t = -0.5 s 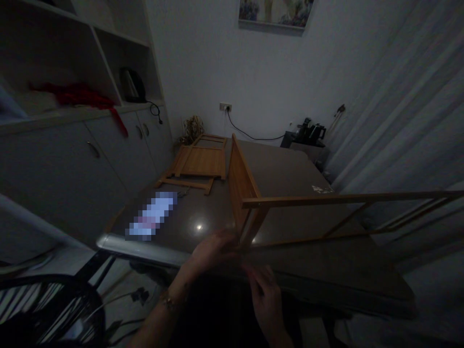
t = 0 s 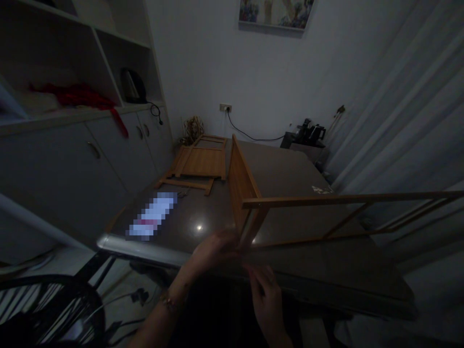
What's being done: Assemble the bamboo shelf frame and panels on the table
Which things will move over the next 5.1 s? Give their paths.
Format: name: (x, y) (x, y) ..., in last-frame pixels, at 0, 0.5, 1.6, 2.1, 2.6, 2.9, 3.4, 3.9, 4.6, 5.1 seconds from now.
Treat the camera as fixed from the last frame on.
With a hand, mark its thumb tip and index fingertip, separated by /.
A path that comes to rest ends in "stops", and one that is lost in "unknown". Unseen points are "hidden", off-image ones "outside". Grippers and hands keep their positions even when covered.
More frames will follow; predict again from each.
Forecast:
left hand: (239, 255)/(234, 250) (238, 255)/(234, 249) (237, 255)/(234, 250) (236, 254)/(234, 249) (237, 275)/(235, 282) (237, 273)/(238, 279) (242, 273)/(245, 284) (237, 267)/(243, 279) (244, 268)/(248, 273) (243, 269)/(245, 268)
right hand: (252, 273)/(243, 267) (253, 272)/(243, 266) (246, 276)/(238, 266) (246, 276)/(242, 276) (244, 281)/(238, 276) (245, 281)/(238, 274) (244, 277)/(242, 276) (247, 280)/(243, 277) (250, 276)/(248, 277) (249, 276)/(248, 277)

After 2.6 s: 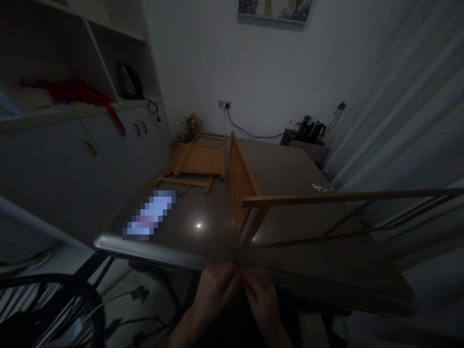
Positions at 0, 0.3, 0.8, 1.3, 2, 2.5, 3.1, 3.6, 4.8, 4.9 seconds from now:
left hand: (237, 274)/(235, 280) (236, 271)/(237, 278) (241, 272)/(244, 282) (237, 265)/(242, 278) (243, 266)/(247, 272) (243, 268)/(244, 266) (240, 275)/(243, 274) (242, 271)/(247, 276) (250, 244)/(234, 183) (255, 240)/(242, 175)
right hand: (243, 280)/(237, 274) (245, 279)/(237, 273) (243, 275)/(241, 275) (246, 278)/(242, 275) (250, 274)/(247, 275) (248, 274)/(248, 276) (243, 272)/(243, 273) (243, 271)/(243, 268) (242, 277)/(233, 266) (242, 278)/(233, 269)

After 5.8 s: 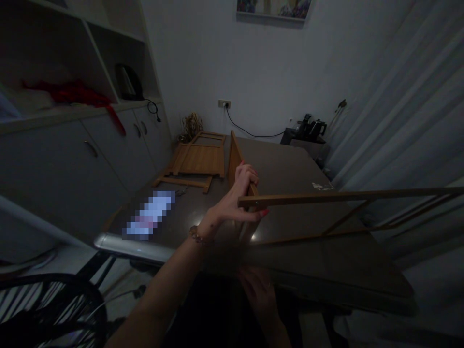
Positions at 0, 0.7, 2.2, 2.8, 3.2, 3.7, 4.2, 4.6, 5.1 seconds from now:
left hand: (266, 214)/(256, 189) (267, 212)/(257, 188) (258, 236)/(238, 224) stops
right hand: (244, 278)/(239, 270) (238, 279)/(236, 274) (235, 277)/(234, 276) (238, 279)/(233, 271) (234, 274)/(227, 267) (243, 276)/(234, 268) (243, 275)/(238, 264) (237, 277)/(232, 272) (238, 280)/(231, 265)

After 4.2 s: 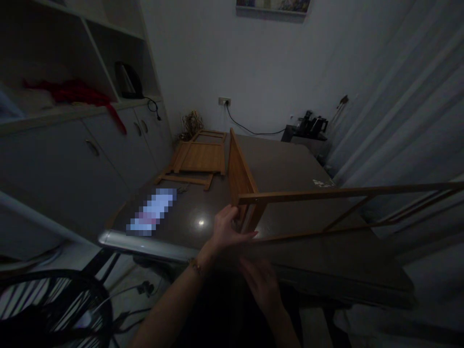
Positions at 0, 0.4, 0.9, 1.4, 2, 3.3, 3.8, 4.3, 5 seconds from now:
right hand: (244, 269)/(239, 259) (238, 272)/(233, 267) (239, 275)/(232, 260) (238, 274)/(233, 269) (240, 267)/(234, 261) (241, 270)/(236, 267) (242, 272)/(234, 259) (237, 269)/(234, 265) (247, 267)/(245, 263)

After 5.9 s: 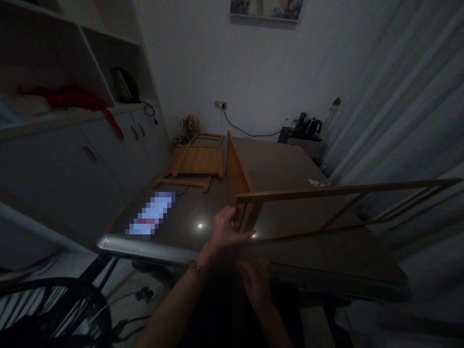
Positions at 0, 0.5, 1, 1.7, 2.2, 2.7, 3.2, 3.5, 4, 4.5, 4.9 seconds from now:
right hand: (242, 266)/(237, 263) (242, 273)/(235, 255) (237, 271)/(235, 266) (247, 265)/(240, 257) (247, 266)/(249, 264) (245, 266)/(239, 260) (241, 269)/(238, 265) (245, 271)/(236, 260) (237, 268)/(235, 266) (247, 264)/(236, 255) (245, 267)/(248, 264)

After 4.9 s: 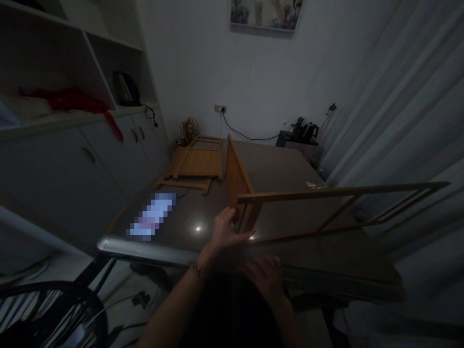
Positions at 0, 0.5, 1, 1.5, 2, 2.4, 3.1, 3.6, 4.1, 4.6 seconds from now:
right hand: (245, 267)/(248, 265) (243, 262)/(246, 273) (242, 265)/(239, 259) (245, 268)/(238, 264) (237, 271)/(235, 270) (234, 270)/(233, 270) (236, 265)/(231, 263) (242, 263)/(232, 260) (239, 263)/(233, 262) (254, 266)/(245, 262)

